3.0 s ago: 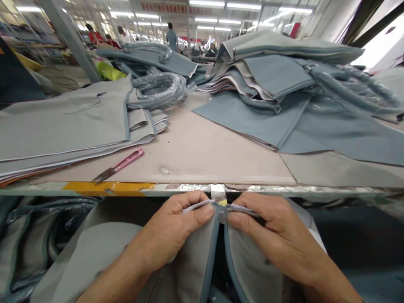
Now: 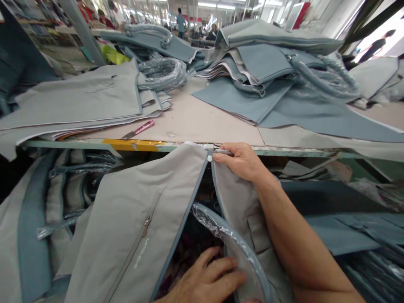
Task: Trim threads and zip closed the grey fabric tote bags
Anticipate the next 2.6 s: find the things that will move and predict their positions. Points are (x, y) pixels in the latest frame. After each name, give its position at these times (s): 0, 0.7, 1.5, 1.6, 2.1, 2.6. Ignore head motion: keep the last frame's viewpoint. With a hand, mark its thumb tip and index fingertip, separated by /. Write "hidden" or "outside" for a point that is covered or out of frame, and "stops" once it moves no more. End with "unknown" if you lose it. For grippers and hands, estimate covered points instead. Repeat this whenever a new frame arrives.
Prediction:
grey and blue fabric tote bag: (183, 227) (178, 224) (183, 222) (182, 219) (188, 212) (193, 209)
left hand: outside/(249, 281) (202, 249)/(199, 252) (186, 183)/(188, 173) (190, 158)/(189, 149) (214, 145)/(203, 146) (213, 142)/(203, 148)
right hand: (215, 156)/(225, 163) (216, 157)/(222, 164) (215, 154)/(222, 162) (215, 151)/(222, 159) (217, 140)/(223, 150) (220, 140)/(225, 150)

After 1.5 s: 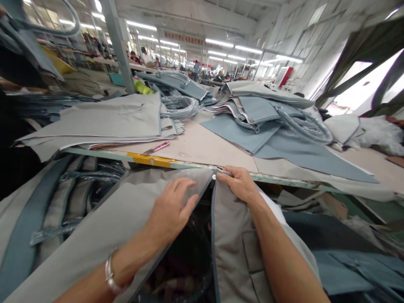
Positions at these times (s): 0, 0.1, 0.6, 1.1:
grey and blue fabric tote bag: (186, 236) (187, 232) (191, 226) (196, 223)
left hand: (194, 197)/(196, 190) (199, 177)/(198, 169) (218, 168)/(210, 168) (218, 166)/(210, 170)
right hand: (218, 176)/(223, 183) (219, 173)/(224, 181) (221, 165)/(225, 173) (223, 165)/(227, 173)

